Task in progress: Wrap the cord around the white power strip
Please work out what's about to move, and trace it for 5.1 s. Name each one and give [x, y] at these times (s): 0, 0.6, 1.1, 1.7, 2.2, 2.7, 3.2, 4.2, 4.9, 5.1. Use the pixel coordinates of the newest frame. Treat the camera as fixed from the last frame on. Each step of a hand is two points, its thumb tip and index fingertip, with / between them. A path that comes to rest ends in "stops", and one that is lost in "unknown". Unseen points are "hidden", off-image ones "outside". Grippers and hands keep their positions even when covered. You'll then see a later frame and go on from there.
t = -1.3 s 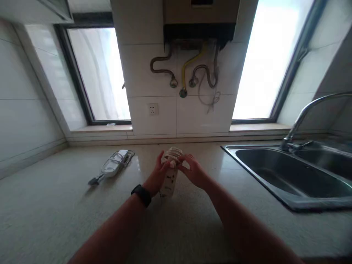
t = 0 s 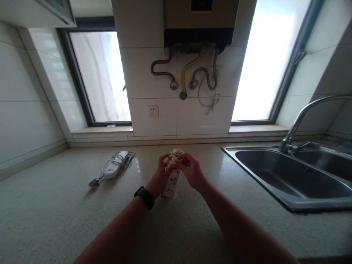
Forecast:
white power strip with coiled cord: [172, 174] [174, 170] [171, 175] [168, 173] [168, 173] [168, 173] [171, 169] [177, 160] [177, 164] [176, 165]
left hand: [173, 164]/[170, 156] [175, 166]/[171, 159] [178, 170]/[173, 158] [172, 165]/[175, 162] [173, 165]/[172, 158] [171, 165]/[170, 157] [171, 162]/[170, 154] [172, 163]/[171, 151] [173, 174]/[177, 164] [176, 175]/[177, 165]
right hand: [175, 164]/[177, 161] [175, 162]/[180, 158] [180, 159]/[181, 155] [183, 164]/[185, 161] [176, 169]/[180, 164] [180, 169]/[184, 165] [181, 162]/[184, 159] [179, 166]/[183, 154] [175, 175]/[184, 152] [175, 175]/[180, 158]

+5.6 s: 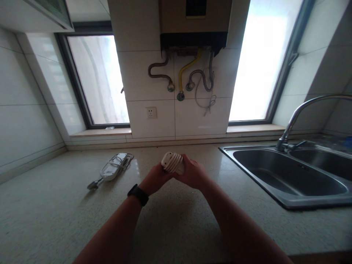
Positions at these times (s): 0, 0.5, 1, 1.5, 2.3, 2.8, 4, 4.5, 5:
white power strip with coiled cord: [174, 165] [176, 163] [175, 161] [182, 158] [179, 157] [175, 169] [225, 155] stops
left hand: [177, 175]/[176, 165] [175, 172]/[175, 166] [170, 170]/[167, 161] [165, 162]/[165, 152] [169, 168]/[169, 161] [157, 159]/[156, 154] [172, 185]/[175, 177] stops
right hand: [174, 175]/[179, 159] [176, 171]/[182, 159] [172, 170]/[183, 158] [174, 163]/[186, 151] [185, 155]/[190, 151] [185, 171]/[184, 166] [228, 153]/[231, 161] [228, 160]/[236, 158] [229, 160]/[236, 157]

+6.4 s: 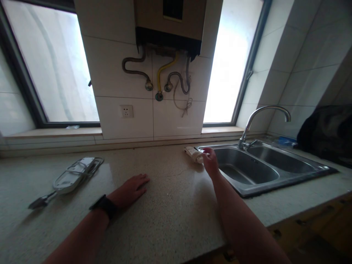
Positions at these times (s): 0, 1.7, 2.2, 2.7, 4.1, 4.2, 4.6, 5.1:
white power strip with blue sockets: [76, 174] [76, 174] [76, 174] [82, 173] [130, 149] [129, 148] [117, 144] [99, 143]

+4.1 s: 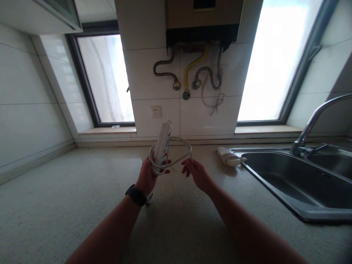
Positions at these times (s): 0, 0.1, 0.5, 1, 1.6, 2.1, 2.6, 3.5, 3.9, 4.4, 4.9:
white power strip with blue sockets: [161, 147] [161, 146] [151, 143] [137, 141] [135, 141] [151, 143] [151, 144] [167, 157] [178, 173] [175, 167] [176, 159]
left hand: [155, 156]/[160, 150] [152, 156]/[159, 150] [140, 153]/[153, 147] [129, 150]/[140, 143] [127, 151]/[141, 144] [143, 154]/[147, 145] [144, 153]/[149, 144] [153, 165]/[161, 155] [165, 182]/[174, 164] [163, 177]/[172, 161] [163, 170]/[153, 143]
right hand: [185, 162]/[182, 165] [189, 159]/[186, 164] [200, 156]/[201, 157] [204, 152]/[207, 159] [210, 149]/[209, 155] [217, 143]/[217, 144] [197, 156]/[199, 153] [208, 145]/[207, 147] [205, 147]/[204, 147] [198, 152]/[197, 145] [191, 161]/[192, 151]

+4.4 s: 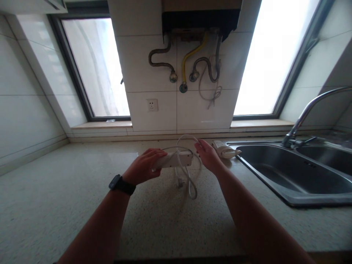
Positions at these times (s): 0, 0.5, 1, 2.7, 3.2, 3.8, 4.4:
white power strip with blue sockets: [172, 159] [173, 152] [180, 146] [195, 149] [211, 138] [231, 132] [206, 122]
left hand: [159, 169]/[169, 154] [160, 163]/[149, 136] [147, 146]/[148, 143] [144, 149]/[142, 145] [166, 164]/[167, 168] [141, 152]/[142, 158] [140, 154]/[137, 151]
right hand: [195, 145]/[194, 138] [187, 154]/[189, 144] [194, 148]/[197, 138] [198, 145]/[201, 139] [198, 119]/[203, 115] [215, 92]/[212, 101] [218, 96]/[224, 92]

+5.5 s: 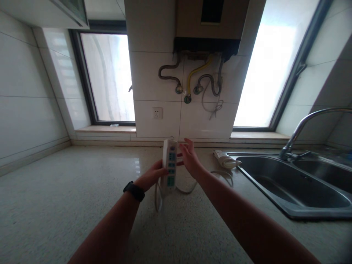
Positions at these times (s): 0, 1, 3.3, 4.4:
white power strip with blue sockets: [170, 166] [147, 156] [145, 154] [152, 157]
left hand: [169, 171]/[175, 161] [141, 156]/[158, 148] [145, 156]/[149, 149] [153, 159]/[156, 151]
right hand: [181, 146]/[183, 140] [182, 139]/[182, 136] [200, 135]/[198, 134] [173, 165]/[171, 164]

